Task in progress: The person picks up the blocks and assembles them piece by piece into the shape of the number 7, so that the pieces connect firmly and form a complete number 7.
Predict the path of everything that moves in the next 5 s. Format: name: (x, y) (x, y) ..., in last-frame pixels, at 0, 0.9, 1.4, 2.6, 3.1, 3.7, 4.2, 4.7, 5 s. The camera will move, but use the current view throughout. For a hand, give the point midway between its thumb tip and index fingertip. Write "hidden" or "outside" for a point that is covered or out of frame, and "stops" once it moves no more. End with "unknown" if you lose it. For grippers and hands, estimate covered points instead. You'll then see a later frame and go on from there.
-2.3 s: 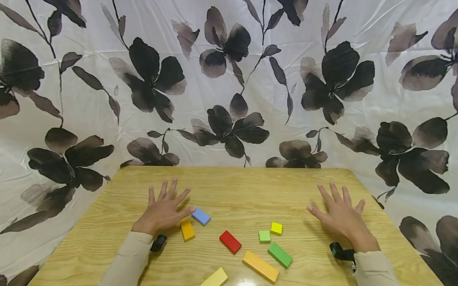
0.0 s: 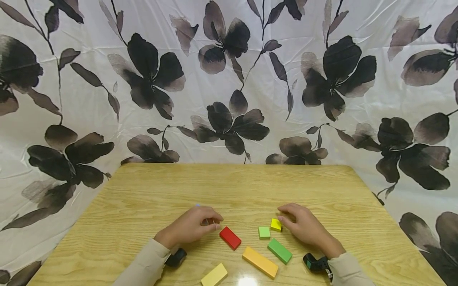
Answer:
pale yellow rectangular block: (214, 276) (214, 276) (214, 277) (218, 272) (222, 267) (223, 264) stops
left hand: (216, 222) (218, 254) (218, 269) (218, 264) (220, 258) (222, 255) stops

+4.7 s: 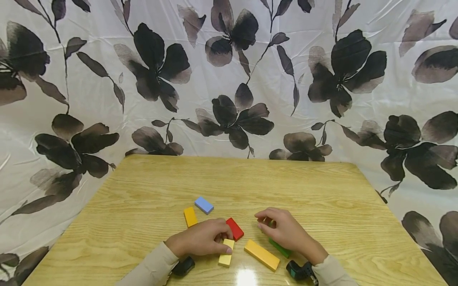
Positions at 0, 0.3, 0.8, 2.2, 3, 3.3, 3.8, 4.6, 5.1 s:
pale yellow rectangular block: (226, 253) (226, 253) (226, 254) (226, 254) (227, 250) (229, 246) (232, 242) stops
red rectangular block: (235, 229) (235, 229) (235, 229) (234, 229) (241, 215) (245, 210) (247, 206) (249, 203) (249, 202)
left hand: (226, 245) (225, 247) (223, 251) (224, 252) (225, 249) (228, 245) (230, 240) (230, 237) (230, 235)
right hand: (249, 220) (244, 218) (234, 215) (226, 226) (233, 213) (236, 208) (239, 205) stops

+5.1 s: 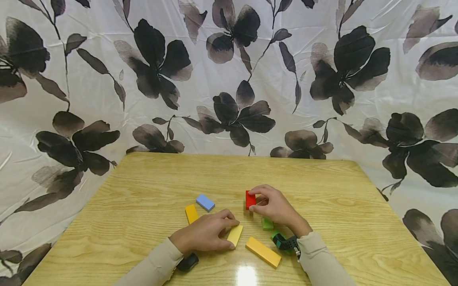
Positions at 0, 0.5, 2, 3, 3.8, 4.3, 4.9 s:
left hand: (232, 233) (231, 229) (211, 207) (205, 204) (202, 199) (201, 199) (204, 196)
right hand: (241, 200) (242, 199) (246, 192) (247, 191) (247, 192) (245, 194) (243, 195)

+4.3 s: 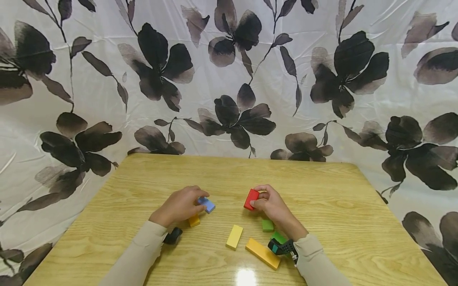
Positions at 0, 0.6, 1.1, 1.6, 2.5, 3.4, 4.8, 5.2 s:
red rectangular block: (251, 200) (251, 201) (249, 206) (246, 210) (243, 214) stops
right hand: (245, 195) (243, 196) (241, 200) (240, 203) (236, 207) (236, 210) stops

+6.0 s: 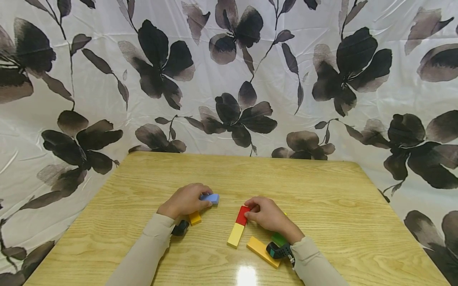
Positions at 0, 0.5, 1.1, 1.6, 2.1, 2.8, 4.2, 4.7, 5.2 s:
light blue rectangular block: (209, 199) (209, 197) (212, 197) (216, 197) (218, 195) (219, 195) (234, 194) (240, 193) (244, 194)
left hand: (206, 199) (207, 197) (210, 197) (212, 199) (214, 197) (218, 191) (231, 187) (235, 186) (239, 187)
right hand: (237, 209) (238, 209) (243, 204) (252, 200) (260, 196) (270, 201) (260, 217) (256, 222) (251, 227)

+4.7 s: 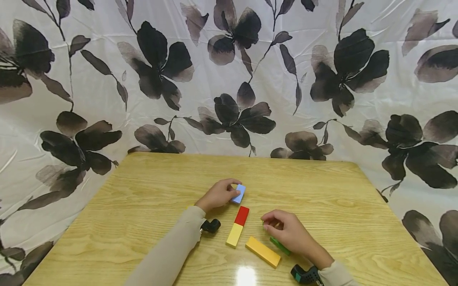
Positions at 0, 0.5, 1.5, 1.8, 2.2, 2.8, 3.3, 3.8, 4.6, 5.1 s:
light blue rectangular block: (239, 194) (243, 195) (244, 198) (245, 198) stops
long orange-yellow block: (263, 251) (263, 251) (263, 251) (263, 251) (263, 251) (263, 251) (261, 252) (263, 248) (264, 237) (265, 233)
left hand: (234, 187) (238, 188) (240, 190) (240, 191) (240, 192) (241, 194) (242, 194) (242, 194) (241, 192) (235, 193)
right hand: (254, 222) (250, 227) (243, 242) (242, 243) (242, 244) (242, 243) (242, 242) (243, 238) (246, 228) (250, 219)

